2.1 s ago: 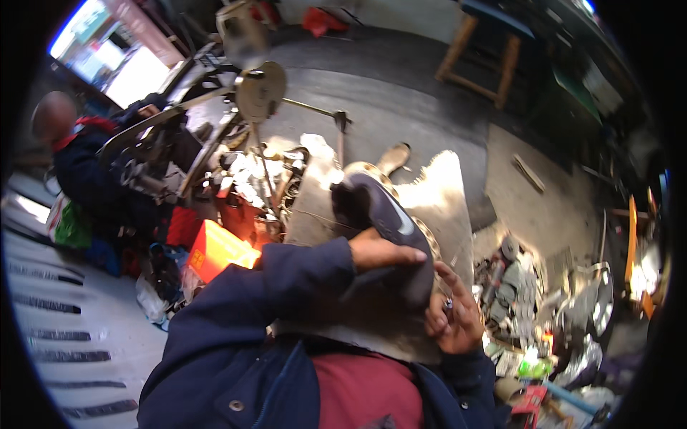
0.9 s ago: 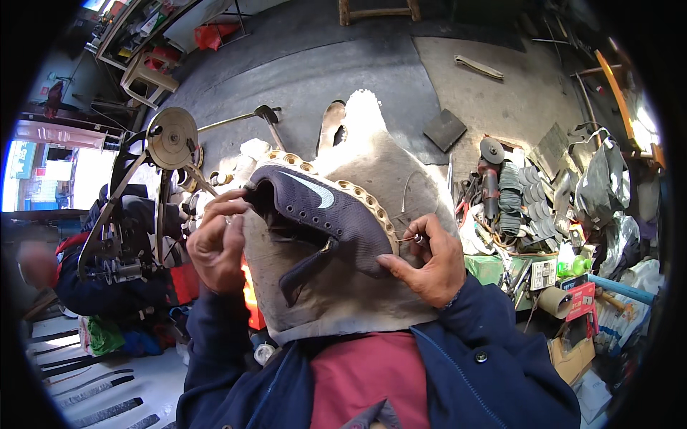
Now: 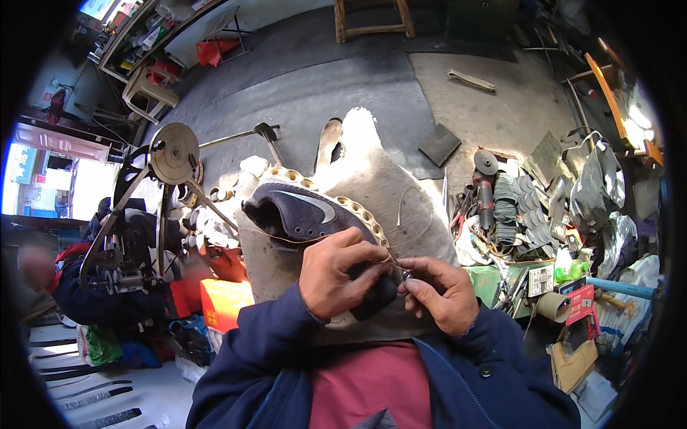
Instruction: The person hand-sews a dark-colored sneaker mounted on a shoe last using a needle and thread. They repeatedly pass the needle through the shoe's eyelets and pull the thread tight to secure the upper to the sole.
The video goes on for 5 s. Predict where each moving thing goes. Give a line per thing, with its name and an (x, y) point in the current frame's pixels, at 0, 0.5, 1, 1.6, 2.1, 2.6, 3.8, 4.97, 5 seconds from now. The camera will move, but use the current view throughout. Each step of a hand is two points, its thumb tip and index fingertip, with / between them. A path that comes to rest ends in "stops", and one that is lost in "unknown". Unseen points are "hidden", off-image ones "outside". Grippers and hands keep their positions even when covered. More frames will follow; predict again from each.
dark sneaker with white swoosh: (320, 222) (319, 226) (316, 226) (321, 229) (319, 226) (313, 230) (316, 230) (305, 215) (305, 216)
metal stitching awl: (405, 273) (437, 273) (438, 258) (410, 252) (409, 259) (401, 260) (403, 264) (388, 252) (388, 252)
tan sewing thread: (399, 245) (404, 252) (392, 254) (396, 254) (388, 249) (259, 243) (392, 250) (386, 226) (386, 226)
left hand: (379, 267)/(383, 256) (371, 254)/(369, 247) (372, 251)/(370, 244) (308, 234)/(325, 234) (180, 200)/(195, 194) (193, 213)/(204, 211) (367, 270)/(370, 268) (350, 240)/(355, 234) (350, 240)/(355, 235)
right hand: (411, 285)/(400, 266) (445, 251)/(431, 253) (418, 261)/(417, 263) (378, 277)/(403, 254) (374, 272)/(405, 264) (374, 266)/(402, 269) (377, 285)/(396, 262) (406, 269)/(385, 243) (406, 269)/(386, 243)

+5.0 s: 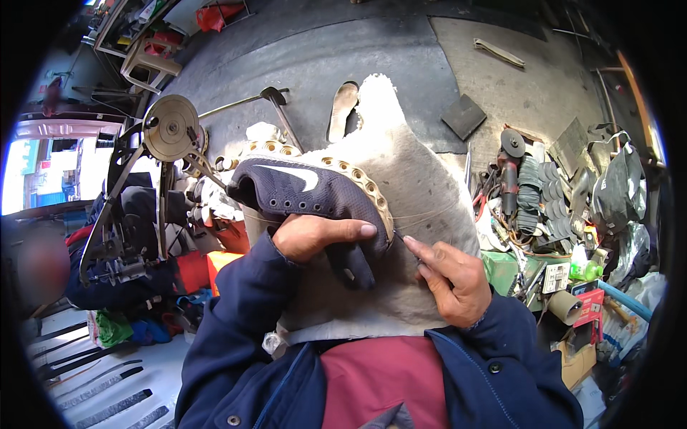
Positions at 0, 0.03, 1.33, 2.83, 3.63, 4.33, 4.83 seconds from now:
dark sneaker with white swoosh: (317, 201) (316, 201) (316, 200) (335, 194) (346, 218) (345, 207) (348, 208)
metal stitching awl: (411, 248) (411, 248) (410, 237) (417, 235) (439, 261) (457, 240) (461, 239)
left hand: (369, 232)/(374, 223) (369, 232)/(374, 224) (375, 243)/(376, 233) (401, 237)/(390, 254) (425, 271)/(418, 283) (382, 234)/(399, 219) (347, 234)/(343, 225)
right hand: (429, 268)/(409, 239) (429, 267)/(410, 239) (430, 244)/(402, 233) (419, 246)/(417, 231) (440, 266)/(438, 258) (455, 248)/(451, 241) (459, 248)/(453, 241)

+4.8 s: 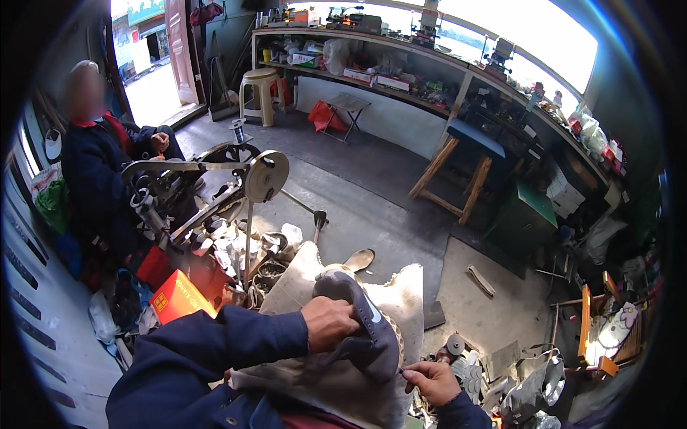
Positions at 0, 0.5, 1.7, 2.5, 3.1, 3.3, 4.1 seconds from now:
metal stitching awl: (408, 372) (411, 371) hidden (407, 383) (422, 404) (409, 381) (404, 377)
tan sewing thread: hidden (298, 308) hidden (395, 376) (417, 368) (404, 367) (397, 370)
left hand: (349, 335)/(349, 329) (366, 335)/(361, 339) (398, 348)/(388, 352) (382, 346)/(377, 352) (380, 342)/(376, 340) (381, 338)/(375, 338) (334, 316)/(332, 326)
right hand: (405, 376)/(401, 373) (408, 373)/(403, 369) (405, 373)/(401, 369) (386, 388)/(410, 391) (460, 383)/(440, 395) (389, 384)/(401, 388) (387, 374)/(396, 375)

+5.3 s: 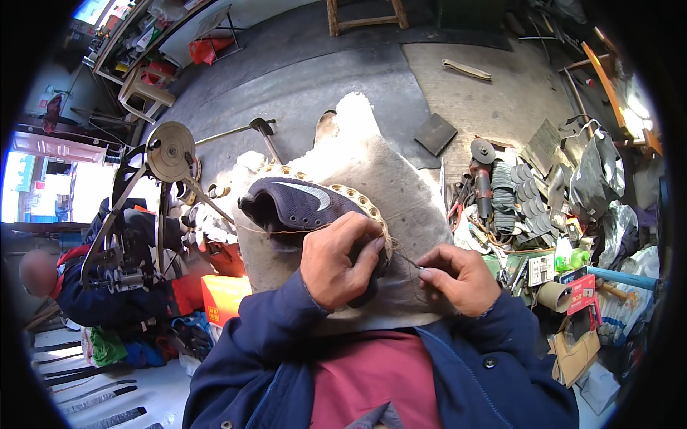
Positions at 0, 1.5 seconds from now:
metal stitching awl: (419, 267) (420, 250)
right hand: (423, 273)/(419, 268) (409, 256)/(411, 244)

